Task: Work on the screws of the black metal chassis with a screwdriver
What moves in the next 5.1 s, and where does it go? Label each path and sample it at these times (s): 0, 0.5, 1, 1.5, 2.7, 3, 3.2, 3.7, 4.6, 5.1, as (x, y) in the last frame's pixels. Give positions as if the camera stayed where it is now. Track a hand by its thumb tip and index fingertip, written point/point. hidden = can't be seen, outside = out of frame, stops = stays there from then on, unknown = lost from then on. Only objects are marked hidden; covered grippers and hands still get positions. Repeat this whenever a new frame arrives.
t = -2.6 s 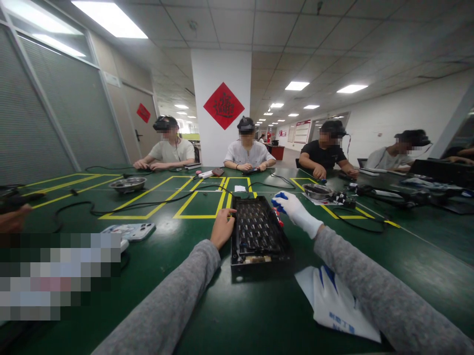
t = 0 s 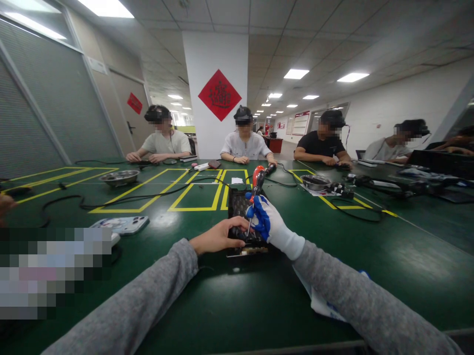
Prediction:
left hand: (244, 245)/(250, 233) (245, 246)/(251, 234) (246, 238)/(247, 237) (246, 236)/(246, 239) (245, 235)/(244, 237) (246, 237)/(245, 241) (245, 234)/(247, 241) (246, 233)/(247, 239) (246, 236)/(247, 242) (248, 238)/(246, 237)

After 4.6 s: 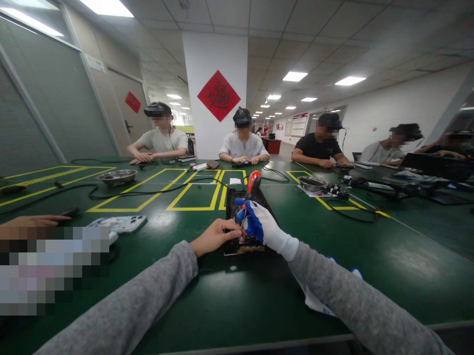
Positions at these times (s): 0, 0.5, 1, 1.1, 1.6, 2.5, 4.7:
right hand: (250, 203)/(240, 202) (249, 201)/(241, 200) (249, 201)/(239, 200) (251, 200)/(239, 200) (249, 201)/(241, 200) (252, 200)/(251, 203) (255, 198)/(248, 197)

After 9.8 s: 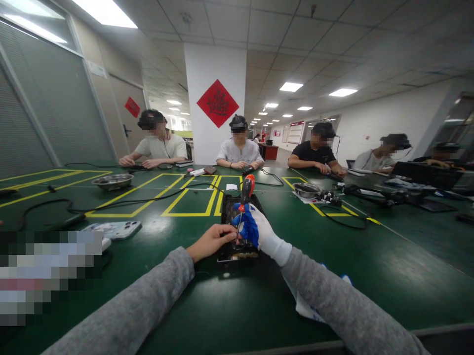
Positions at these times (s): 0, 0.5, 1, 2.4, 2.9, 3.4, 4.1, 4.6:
red and black screwdriver: (244, 200) (246, 202) (245, 203) (251, 198) (268, 202) stops
left hand: (238, 235)/(239, 243) (238, 235)/(238, 241) (238, 236)/(240, 241) (231, 223)/(237, 227) (224, 220)/(226, 211) (229, 219)/(230, 216) (237, 228)/(235, 228) (236, 227)/(235, 226)
right hand: (249, 205)/(240, 206) (248, 205)/(241, 207) (248, 206)/(240, 207) (253, 197)/(245, 198) (264, 205)/(261, 204) (267, 202)/(264, 200) stops

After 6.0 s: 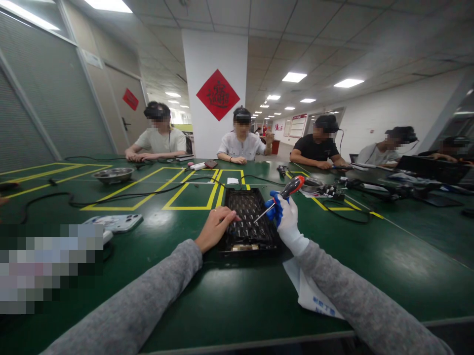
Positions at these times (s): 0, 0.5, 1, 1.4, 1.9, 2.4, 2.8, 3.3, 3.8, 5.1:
red and black screwdriver: (280, 198) (275, 201) (275, 201) (275, 201) (275, 198) (271, 193) (263, 190) stops
left hand: (235, 214)/(240, 222) (240, 218)/(250, 232) (241, 221)/(250, 237) (241, 221)/(248, 238) (228, 213)/(227, 202) (223, 214)/(226, 203) (256, 224)/(255, 226) (253, 227)/(255, 229) (254, 230)/(253, 230) (255, 233)/(254, 234)
right hand: (280, 196)/(275, 194) (275, 201)/(268, 199) (272, 203)/(266, 200) (273, 202)/(267, 200) (279, 193)/(272, 193) (270, 191)/(265, 186) (265, 193)/(255, 192) (265, 196)/(254, 197) (263, 198)/(257, 198) (262, 199)/(254, 197)

